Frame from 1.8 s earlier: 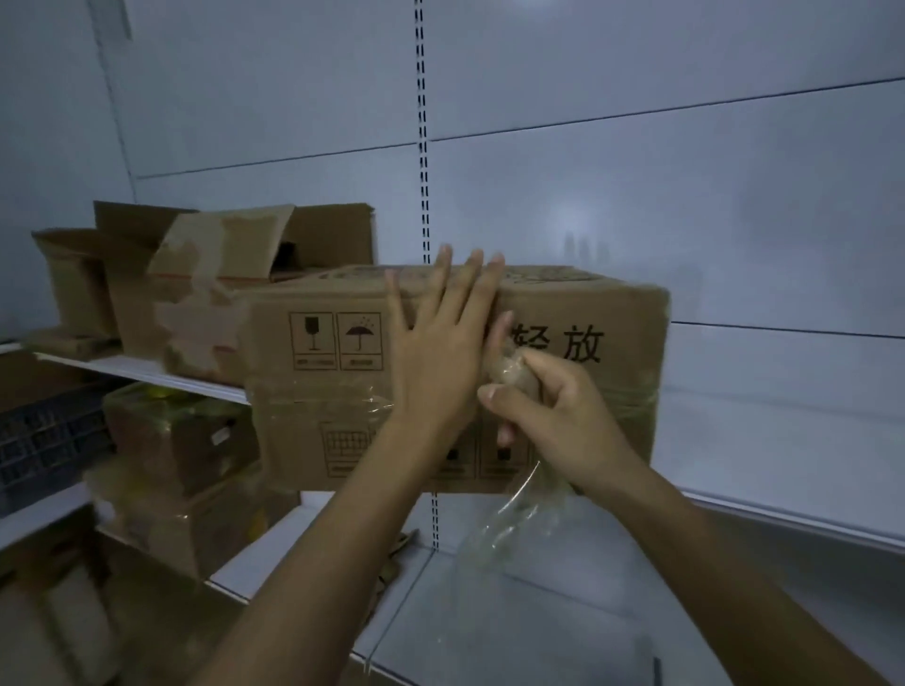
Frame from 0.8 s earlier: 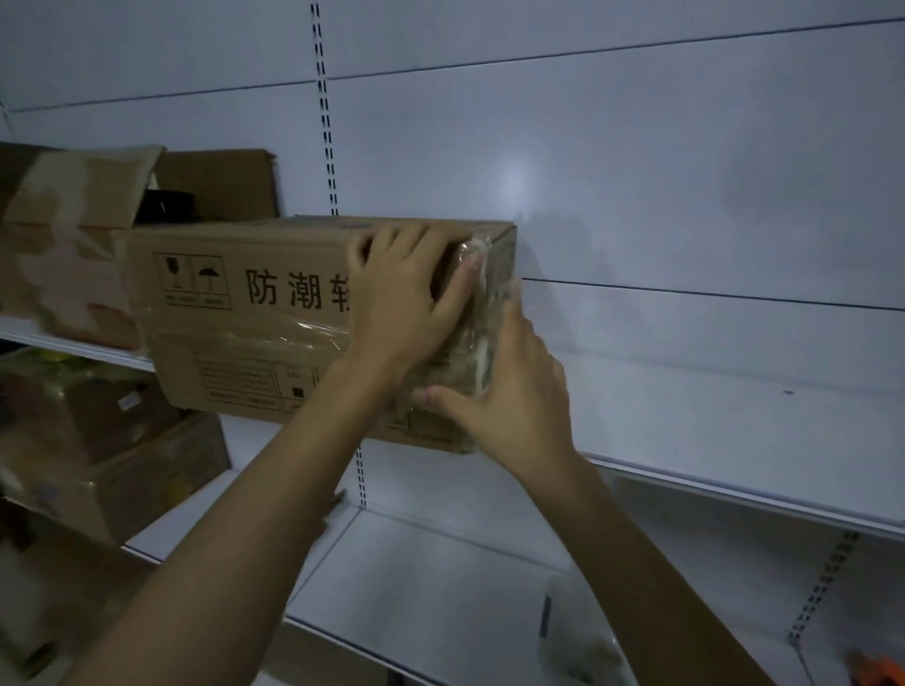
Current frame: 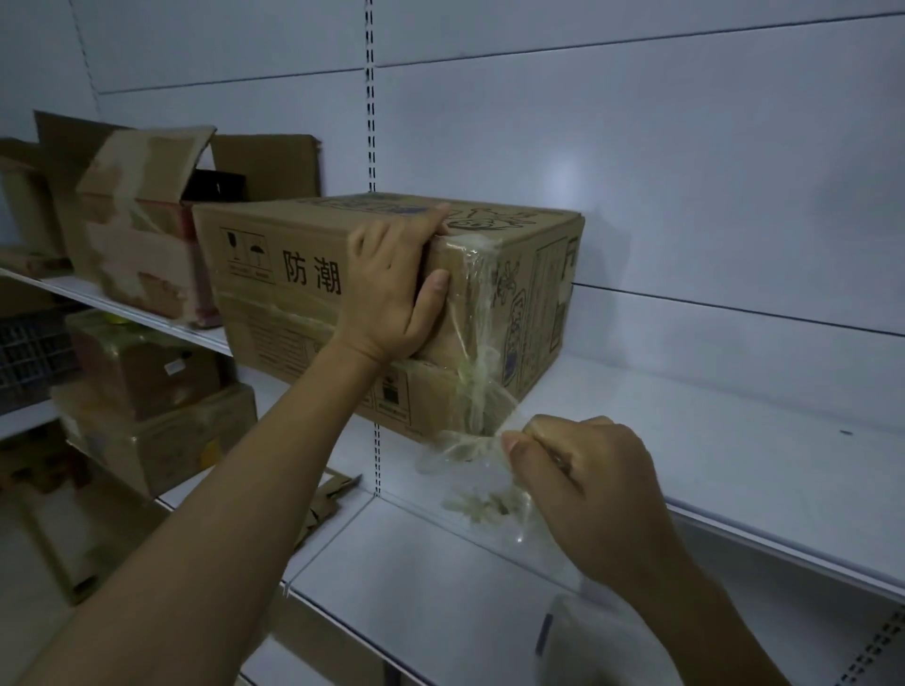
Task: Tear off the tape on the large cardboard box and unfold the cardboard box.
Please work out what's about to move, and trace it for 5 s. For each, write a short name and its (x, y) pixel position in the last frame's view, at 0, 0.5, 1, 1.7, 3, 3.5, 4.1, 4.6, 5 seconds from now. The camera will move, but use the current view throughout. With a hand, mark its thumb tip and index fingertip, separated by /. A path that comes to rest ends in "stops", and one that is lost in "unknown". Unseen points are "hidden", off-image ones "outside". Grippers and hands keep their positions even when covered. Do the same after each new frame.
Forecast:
large brown printed cardboard box: (385, 311) (385, 316) (390, 314) (365, 304) (370, 301) (384, 312) stops
long crumpled clear tape: (484, 474) (516, 474) (656, 423) (487, 430) (483, 435) (487, 427) (525, 500) (509, 497) (494, 672)
left hand: (445, 256)/(443, 208) (453, 249)/(456, 228) (521, 306)/(492, 218) (511, 308)/(481, 221) (526, 303)/(479, 229) (524, 295)/(475, 228) (527, 335)/(454, 254) (529, 338)/(458, 260) (524, 335)/(456, 263)
right hand: (517, 429)/(559, 488) (560, 442)/(597, 510) (653, 325)/(642, 288) (554, 269)/(527, 275) (567, 305)/(553, 343) (592, 497)/(569, 562) (535, 325)/(589, 291) (491, 402)/(543, 360) (515, 620)/(535, 602)

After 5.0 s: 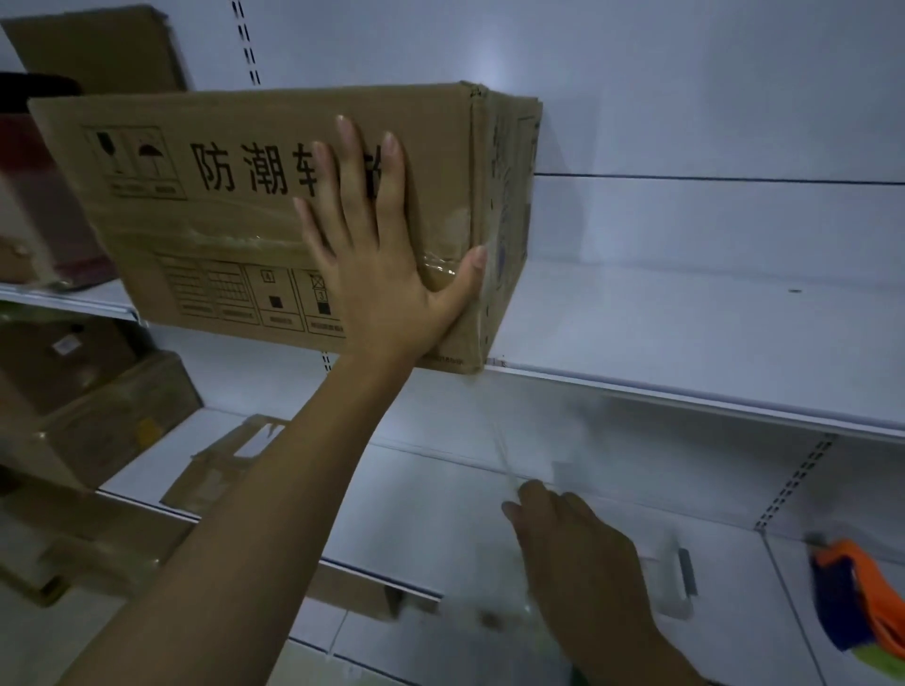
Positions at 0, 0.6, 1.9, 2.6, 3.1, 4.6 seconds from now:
large brown printed cardboard box: (290, 223) (300, 206) (314, 109) (286, 97) (214, 33) (261, 69)
long crumpled clear tape: (495, 587) (480, 524) (593, 98) (546, 154) (664, 89) outside
left hand: (478, 228)/(378, 143) (433, 328)/(475, 294) (508, 53)/outside (533, 26)/outside (500, 91)/outside (498, 52)/outside
right hand: (507, 533)/(526, 514) (509, 457)/(516, 469) outside outside outside outside

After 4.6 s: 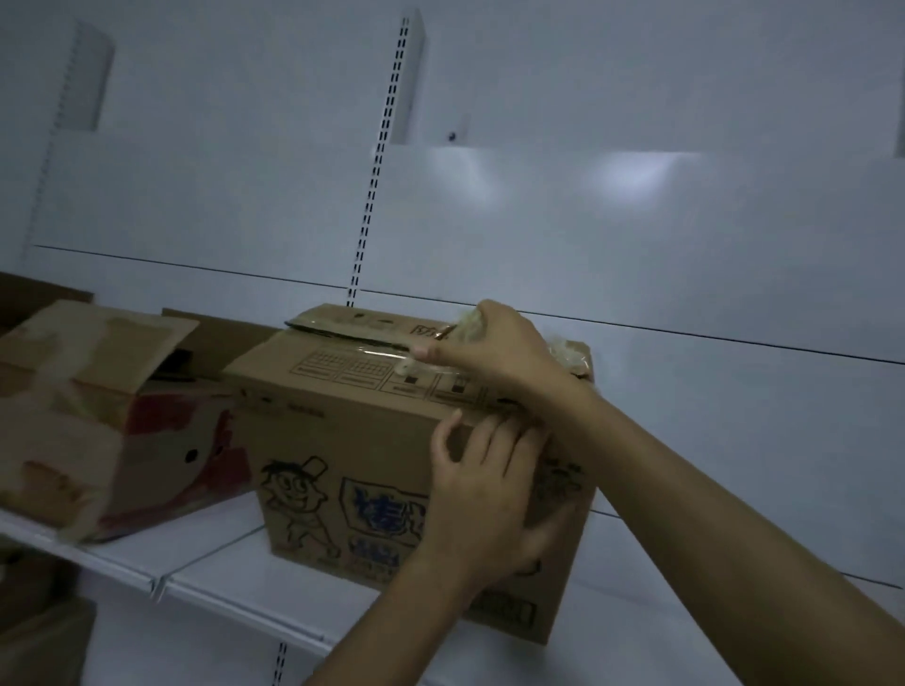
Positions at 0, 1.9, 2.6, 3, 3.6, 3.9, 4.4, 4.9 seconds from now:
large brown printed cardboard box: (413, 460) (542, 466) (515, 460) (527, 462) (540, 473) (529, 468) (538, 469) (556, 545)
long crumpled clear tape: (509, 342) (233, 269) (454, 289) (479, 281) (341, 354) (257, 306) (174, 180) (382, 485)
left hand: (568, 490)/(541, 429) (350, 490)/(370, 445) (301, 460)/(314, 406) (302, 465)/(312, 412) (317, 487)/(329, 449) (333, 476)/(337, 432) (326, 486)/(339, 446) (308, 592)/(321, 558)
right hand: (411, 344)/(466, 338) (229, 250)/(287, 302) (422, 379)/(426, 319) (428, 365)/(462, 325) (338, 329)/(347, 342) (270, 266)/(271, 276) (205, 123)/(187, 137) (411, 408)/(403, 435)

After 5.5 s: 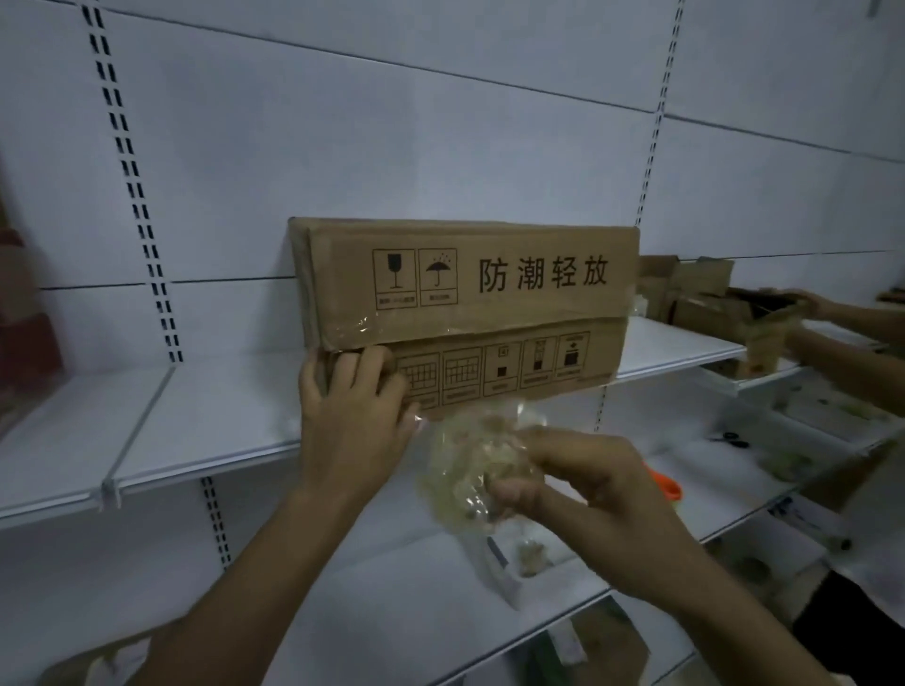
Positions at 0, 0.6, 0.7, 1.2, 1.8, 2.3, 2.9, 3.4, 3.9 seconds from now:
large brown printed cardboard box: (467, 318) (451, 375) (451, 375) (451, 375) (451, 375) (451, 375) (451, 375) (422, 324) (406, 328)
long crumpled clear tape: (478, 464) (467, 560) (471, 587) (519, 538) (559, 502) (544, 537) (567, 515) stops
left hand: (399, 397)/(387, 392) (436, 495)/(481, 502) (479, 537)/(494, 535) (493, 495)/(523, 522) (535, 509)/(529, 526) (551, 539)/(541, 544) (551, 519)/(529, 478) (623, 313)/(641, 267) (616, 270)/(604, 228)
right hand: (487, 482)/(471, 478) (492, 532)/(487, 546) (483, 558)/(495, 574) (575, 570)/(568, 539) (573, 490)/(566, 488) (540, 535)/(549, 530) (560, 502)/(548, 460) (639, 338)/(662, 303) (629, 331)/(637, 305)

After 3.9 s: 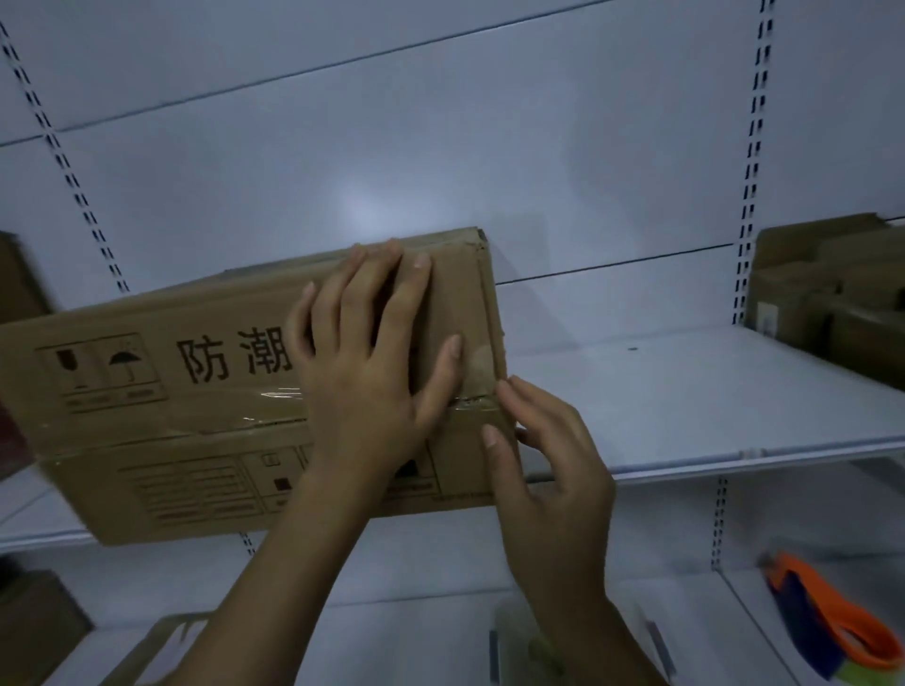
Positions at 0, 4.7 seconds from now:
large brown printed cardboard box: (269, 393) (369, 357)
left hand: (446, 320)/(410, 251) (169, 491)/(118, 452)
right hand: (495, 424)/(506, 378) outside/(3, 631)

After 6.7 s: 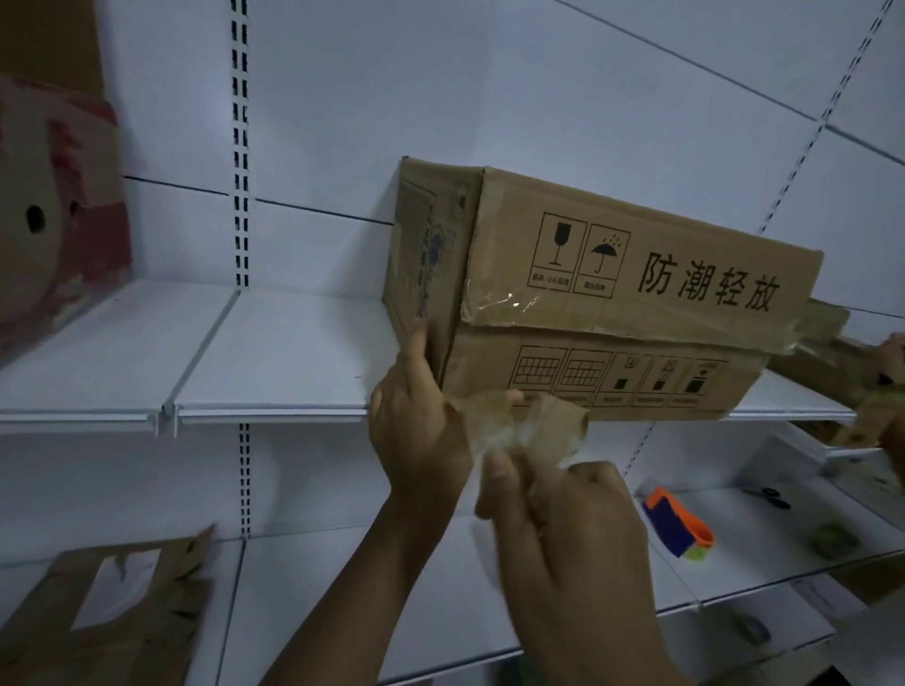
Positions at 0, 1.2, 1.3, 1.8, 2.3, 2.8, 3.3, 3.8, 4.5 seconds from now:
large brown printed cardboard box: (594, 300) (703, 185) (708, 184) (721, 169) (685, 307) (651, 315) (641, 303) (639, 306) (658, 308)
short brownish tape strip: (523, 427) (647, 384) (642, 358) (640, 401) (694, 354) (530, 314) (511, 288) (451, 263) (558, 327)
left hand: (490, 370)/(420, 322) (590, 130)/(526, 77) (595, 123)/(534, 72) (638, 29)/(592, 38) (531, 294)/(475, 220) (457, 338)/(462, 311) (469, 340)/(472, 301) (468, 344)/(465, 304) (486, 256)/(496, 276)
right hand: (490, 468)/(493, 521) (668, 351)/(650, 390) (666, 305)/(624, 286) (563, 367)/(597, 424) (631, 334)/(625, 330) (450, 308)/(492, 314) (448, 293)/(493, 327) (464, 286)/(479, 326) (507, 321)/(513, 357)

